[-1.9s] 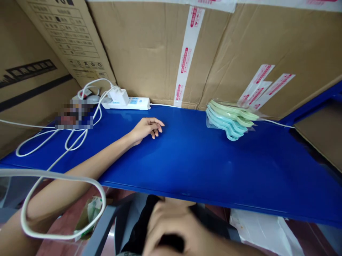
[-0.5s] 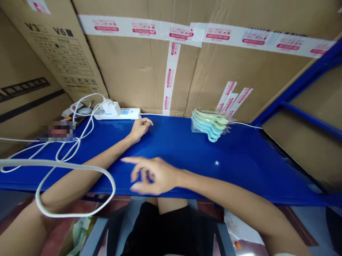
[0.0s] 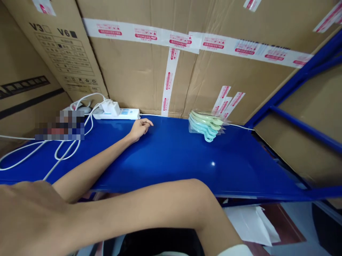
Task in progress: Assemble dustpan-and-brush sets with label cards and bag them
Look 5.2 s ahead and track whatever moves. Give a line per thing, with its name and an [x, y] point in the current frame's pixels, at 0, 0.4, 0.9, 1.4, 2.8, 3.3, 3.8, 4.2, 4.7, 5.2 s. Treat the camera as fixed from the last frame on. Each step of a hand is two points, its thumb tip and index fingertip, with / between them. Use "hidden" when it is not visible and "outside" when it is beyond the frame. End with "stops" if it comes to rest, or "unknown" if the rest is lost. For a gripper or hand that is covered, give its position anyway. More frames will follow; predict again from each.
green dustpan-and-brush set: [205, 117] [205, 117] [205, 117] [205, 117] [205, 117] [205, 117] [205, 117] [205, 117] [206, 115] [189, 116]
green dustpan-and-brush set: [205, 122] [205, 122] [205, 122] [205, 122] [205, 122] [205, 122] [205, 122] [205, 122] [205, 120] [188, 125]
clear plastic bag: [206, 119] [206, 119] [206, 119] [206, 119] [206, 119] [206, 119] [206, 119] [206, 119] [205, 116] [185, 120]
left hand: [150, 126]/[152, 126] [149, 126]/[151, 126] [148, 126]/[152, 126] [149, 127]/[152, 127] [150, 127]/[152, 127] [150, 127]/[152, 127] [150, 127]/[152, 128] [150, 128]/[152, 128] [150, 128]/[153, 128] [151, 120]/[151, 113]

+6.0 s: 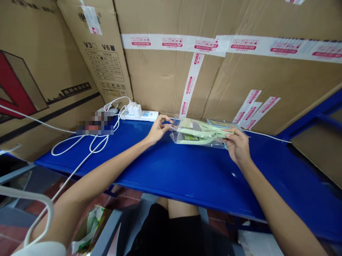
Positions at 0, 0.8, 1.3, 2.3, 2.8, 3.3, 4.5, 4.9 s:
green dustpan-and-brush set: [202, 129] [200, 129] [199, 131] [197, 131] [203, 131] [205, 133] [202, 137] [202, 141]
green dustpan-and-brush set: [200, 139] [198, 139] [197, 141] [195, 141] [201, 142] [203, 148] [200, 151] [202, 156]
clear plastic bag: [198, 132] [196, 132] [196, 134] [192, 133] [198, 134] [201, 139] [199, 144] [202, 148]
yellow-green label cards: [188, 134] [187, 133] [187, 136] [184, 127] [184, 129] [189, 131] [195, 135] [197, 138]
left hand: [173, 125]/[168, 121] [180, 134]/[177, 130] [180, 134]/[179, 132] [182, 139]/[184, 132] [175, 129]/[175, 130] [177, 138]/[178, 139] [177, 144]/[179, 144] [178, 149]/[180, 152]
right hand: [224, 134]/[226, 134] [223, 134]/[225, 134] [223, 134]/[224, 135] [221, 136]/[223, 136] [229, 134]/[230, 134] [231, 135]/[231, 135] [226, 137]/[226, 136] [227, 138]/[226, 136]

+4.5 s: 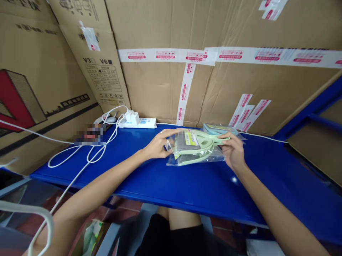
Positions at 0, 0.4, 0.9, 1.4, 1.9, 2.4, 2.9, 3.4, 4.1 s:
green dustpan-and-brush set: [198, 141] [198, 145] [219, 132] [214, 130] [207, 128] [188, 139] [186, 140] [187, 134] [185, 137]
green dustpan-and-brush set: [197, 155] [199, 160] [218, 148] [213, 144] [205, 140] hidden hidden hidden hidden
clear plastic bag: [195, 148] [199, 153] [216, 139] [209, 134] [201, 131] [185, 143] [184, 143] [182, 138] [182, 140]
yellow-green label cards: [191, 139] [192, 143] [174, 141] [164, 150] [165, 151] [157, 154] stops
left hand: [174, 149]/[176, 150] [175, 155]/[177, 157] [166, 135]/[170, 131] [154, 150]/[167, 145] [168, 153]/[173, 145] [171, 133]/[170, 129] [171, 132]/[171, 131] [166, 128]/[161, 123] [169, 132]/[169, 132]
right hand: [221, 140]/[221, 139] [222, 141]/[221, 139] [248, 133]/[249, 134] [243, 135]/[243, 135] [235, 134]/[236, 134] [208, 144]/[212, 140] [204, 148]/[209, 143] [206, 145]/[213, 141] [205, 146]/[212, 143]

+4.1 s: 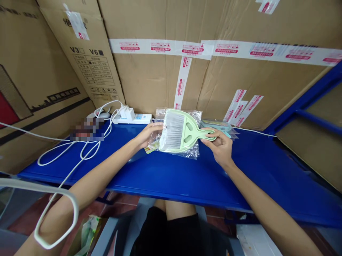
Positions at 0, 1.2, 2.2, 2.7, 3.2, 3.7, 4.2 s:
green dustpan-and-brush set: [182, 132] [180, 144] [184, 142] [186, 139] [182, 132] [172, 136] [143, 111]
green dustpan-and-brush set: hidden hidden hidden hidden [190, 136] [183, 142] [151, 113]
clear plastic bag: [178, 134] [178, 146] [180, 145] [187, 139] [190, 126] [215, 117] [219, 164]
left hand: [166, 127]/[165, 127] [175, 141]/[173, 138] [175, 141]/[174, 134] [175, 138]/[173, 128] [171, 129]/[173, 128] [167, 125]/[168, 127] [136, 106]/[140, 106]
right hand: [201, 140]/[208, 137] [205, 137]/[207, 133] [202, 134]/[200, 137] [202, 122]/[202, 127] [188, 102]/[191, 101] [223, 87]/[224, 97] [223, 144]/[225, 139]

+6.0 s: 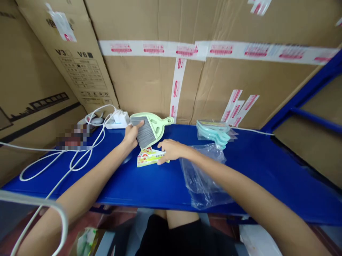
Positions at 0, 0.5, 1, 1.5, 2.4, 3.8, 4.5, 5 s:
green dustpan-and-brush set: [150, 129] [155, 128] [166, 130] stops
clear plastic bag: [206, 178] [206, 178] [206, 178] [206, 178] [129, 160] [121, 142] [119, 140] [118, 139]
yellow-green label cards: [151, 157] [149, 157] [229, 147] [207, 154] [236, 167] [241, 170] stops
left hand: [144, 119]/[142, 118] [152, 121]/[150, 121] [162, 134]/[159, 130] [162, 130]/[157, 118] [137, 131]/[142, 128] [127, 128]/[134, 126] [115, 129]/[120, 126] [105, 144]/[108, 139]
right hand: [161, 159]/[158, 146] [161, 162]/[155, 157] [229, 152]/[227, 152] [205, 158]/[208, 163] [238, 165]/[249, 155] [125, 158]/[127, 140] [119, 157]/[121, 136] [120, 159]/[120, 145]

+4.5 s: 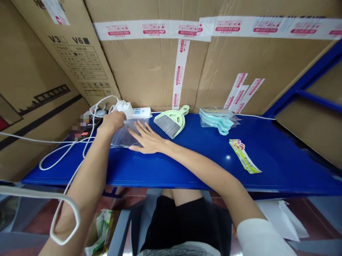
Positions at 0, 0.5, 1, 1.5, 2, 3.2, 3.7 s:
green dustpan-and-brush set: [171, 122] [171, 122] [171, 122] [171, 122] [170, 124] [201, 148] [202, 148]
green dustpan-and-brush set: hidden hidden hidden hidden [179, 127] [167, 137] [168, 141]
left hand: [121, 123]/[126, 121] [114, 138]/[116, 133] unknown
right hand: [130, 149]/[129, 130] [130, 151]/[128, 139] [130, 151]/[128, 139] [152, 119]/[154, 117] [180, 114]/[180, 112] [201, 127]/[197, 128] [196, 123]/[194, 125]

